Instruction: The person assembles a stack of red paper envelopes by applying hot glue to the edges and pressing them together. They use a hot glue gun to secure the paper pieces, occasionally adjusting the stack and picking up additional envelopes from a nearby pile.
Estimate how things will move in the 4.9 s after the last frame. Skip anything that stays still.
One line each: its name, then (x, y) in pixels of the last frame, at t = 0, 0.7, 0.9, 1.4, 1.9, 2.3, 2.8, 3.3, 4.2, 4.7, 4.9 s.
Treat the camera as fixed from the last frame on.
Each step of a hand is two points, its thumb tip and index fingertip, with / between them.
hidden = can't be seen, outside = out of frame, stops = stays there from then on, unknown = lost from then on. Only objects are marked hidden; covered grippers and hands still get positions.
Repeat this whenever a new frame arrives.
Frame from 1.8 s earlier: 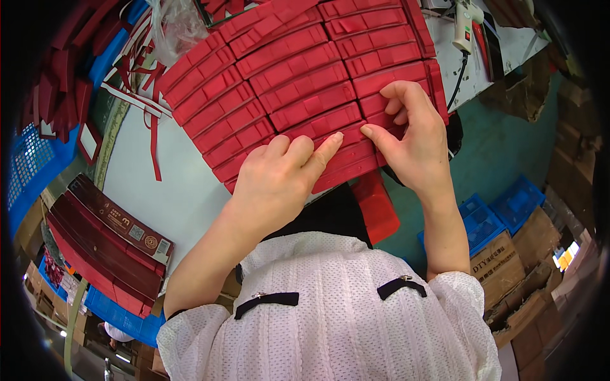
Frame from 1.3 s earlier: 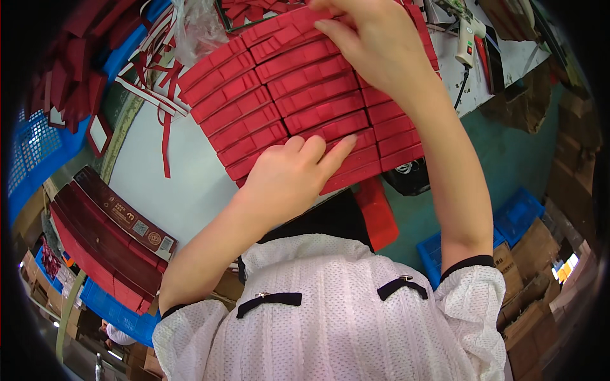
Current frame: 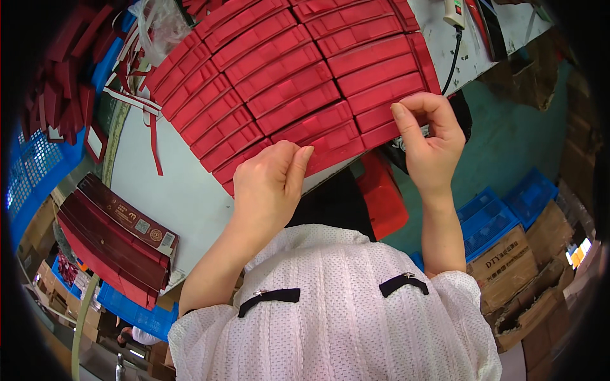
red ribbon bow: (330, 145) (320, 143) stops
red ribbon bow: hidden hidden hidden hidden hidden hidden outside (322, 129) (333, 153) (330, 155) (329, 156)
left hand: (308, 150)/(294, 161) (298, 156)/(287, 167) (296, 150)/(285, 164) (296, 167)/(334, 130) (277, 138)/(276, 116) (250, 77)/(258, 63) (175, 16)/(246, 37) (289, 134)/(296, 157) (310, 167)/(300, 171) (308, 165)/(300, 168) (304, 176)/(295, 178)
right hand: (393, 107)/(402, 106) (347, 128)/(380, 92) (347, 127)/(380, 91) outside outside outside outside (350, 144)/(342, 142) (419, 139)/(425, 128) (358, 143)/(384, 120) (359, 142)/(384, 120)

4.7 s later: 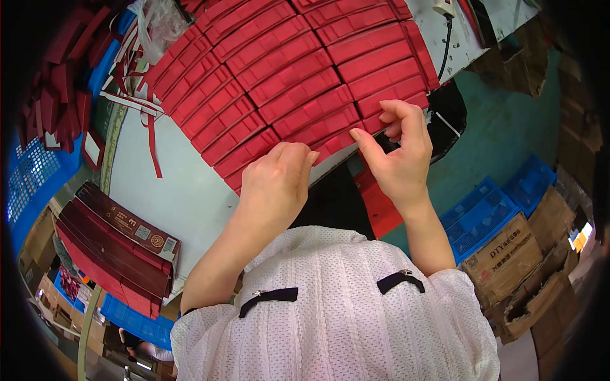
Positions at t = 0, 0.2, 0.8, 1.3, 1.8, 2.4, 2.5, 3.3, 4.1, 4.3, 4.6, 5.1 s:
white hot glue gun: (443, 5) (443, 5) (443, 5) (443, 5) outside outside stops
left hand: (312, 155)/(303, 159) (308, 166)/(299, 169) (303, 170)/(319, 154) (380, 119)/(352, 48) (362, 119)/(337, 55) (361, 120)/(333, 56) (361, 120)/(332, 57) (360, 118)/(334, 55) (358, 116)/(331, 54) unknown
right hand: (360, 131)/(384, 107) (360, 130)/(385, 106) (360, 131)/(382, 107) (365, 124)/(382, 104) outside outside outside/(436, 3) (393, 24)/(395, 23) (422, 13)/(422, 27) (481, 55)/(476, 68) (385, 4)/(379, 12) (484, 85)/(483, 94)

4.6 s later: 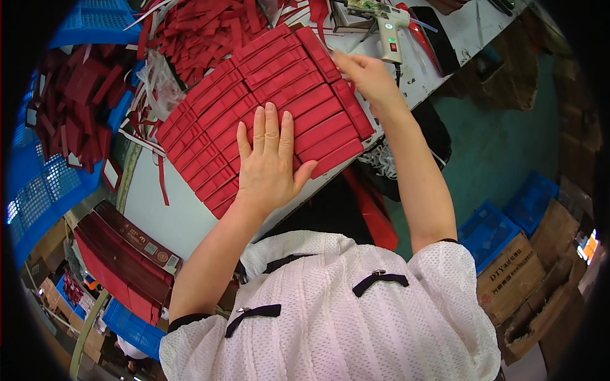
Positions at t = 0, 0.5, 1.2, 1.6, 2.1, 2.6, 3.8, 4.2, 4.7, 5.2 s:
right hand: (331, 59)/(330, 65) (435, 116)/(433, 125) (351, 98)/(350, 82) (338, 84)/(333, 79) (427, 104)/(423, 110) (315, 100)/(338, 91) (352, 120)/(353, 111) (350, 116)/(353, 110) (423, 113)/(423, 116) (438, 183)/(441, 182)

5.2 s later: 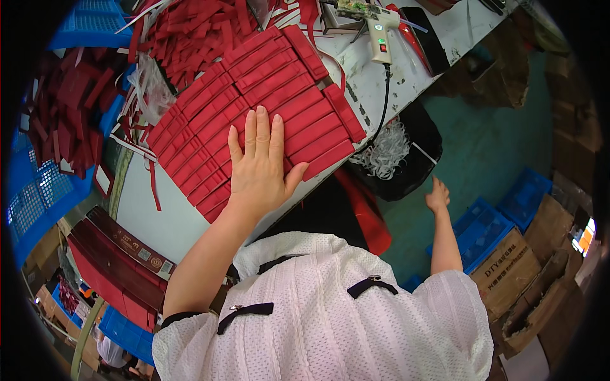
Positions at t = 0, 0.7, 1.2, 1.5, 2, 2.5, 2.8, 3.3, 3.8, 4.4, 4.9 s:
white hot glue gun: (378, 19) (374, 16) (487, 120) (459, 138) (353, 158) (335, 163) (356, 154) (359, 167) (354, 175) (375, 180) (362, 201)
right hand: (430, 182)/(433, 181) (378, 26)/(373, 37) (473, 126)/(458, 100) (464, 151)/(438, 136) (337, 193)/(338, 174) (328, 191)/(332, 176) (339, 182)/(347, 171) (350, 199)/(348, 174) (344, 208)/(345, 188) (357, 208)/(364, 195) (351, 223)/(359, 205)

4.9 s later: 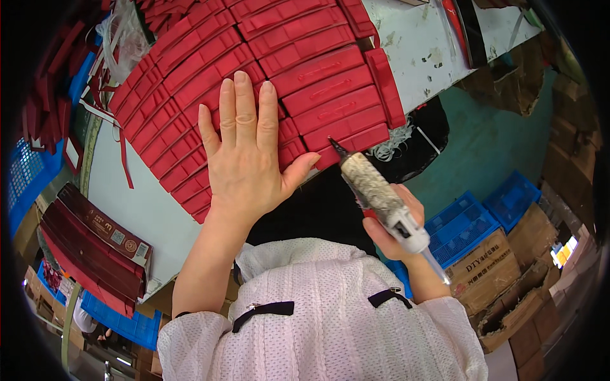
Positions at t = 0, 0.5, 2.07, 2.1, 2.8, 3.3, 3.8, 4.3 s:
white hot glue gun: (383, 200) (391, 204) (481, 30) (469, 13) outside stops
red ribbon bow: hidden hidden hidden hidden hidden outside (244, 74) (272, 93)
right hand: (362, 222)/(376, 203) (367, 226)/(378, 205) (486, 39)/(450, 37) (473, 11)/(443, 15) outside outside (290, 57)/(291, 51) (363, 45)/(356, 42)

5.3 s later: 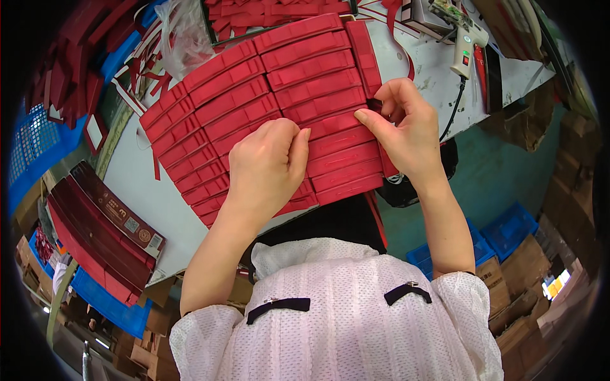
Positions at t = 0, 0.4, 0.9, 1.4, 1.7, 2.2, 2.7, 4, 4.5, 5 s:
red ribbon bow: hidden hidden (309, 11) (322, 25) (341, 81) (362, 109) (295, 91) (347, 116) (343, 135) (338, 137)
left hand: (305, 134)/(294, 142) (305, 147)/(336, 120) (297, 153)/(321, 128) (292, 11)/(313, 26) (326, 64)/(328, 80) (336, 105)/(329, 117) (270, 92)/(264, 95) (312, 115)/(318, 137) (319, 142)/(309, 152) (319, 146)/(308, 155)
right hand: (361, 114)/(382, 100) (365, 87)/(388, 85) (316, 10)/(324, 1) (358, 49)/(371, 47) (376, 84)/(378, 82) (416, 113)/(412, 108) (424, 81)/(425, 77) (385, 107)/(385, 104) (425, 109)/(430, 99) (363, 130)/(391, 89)

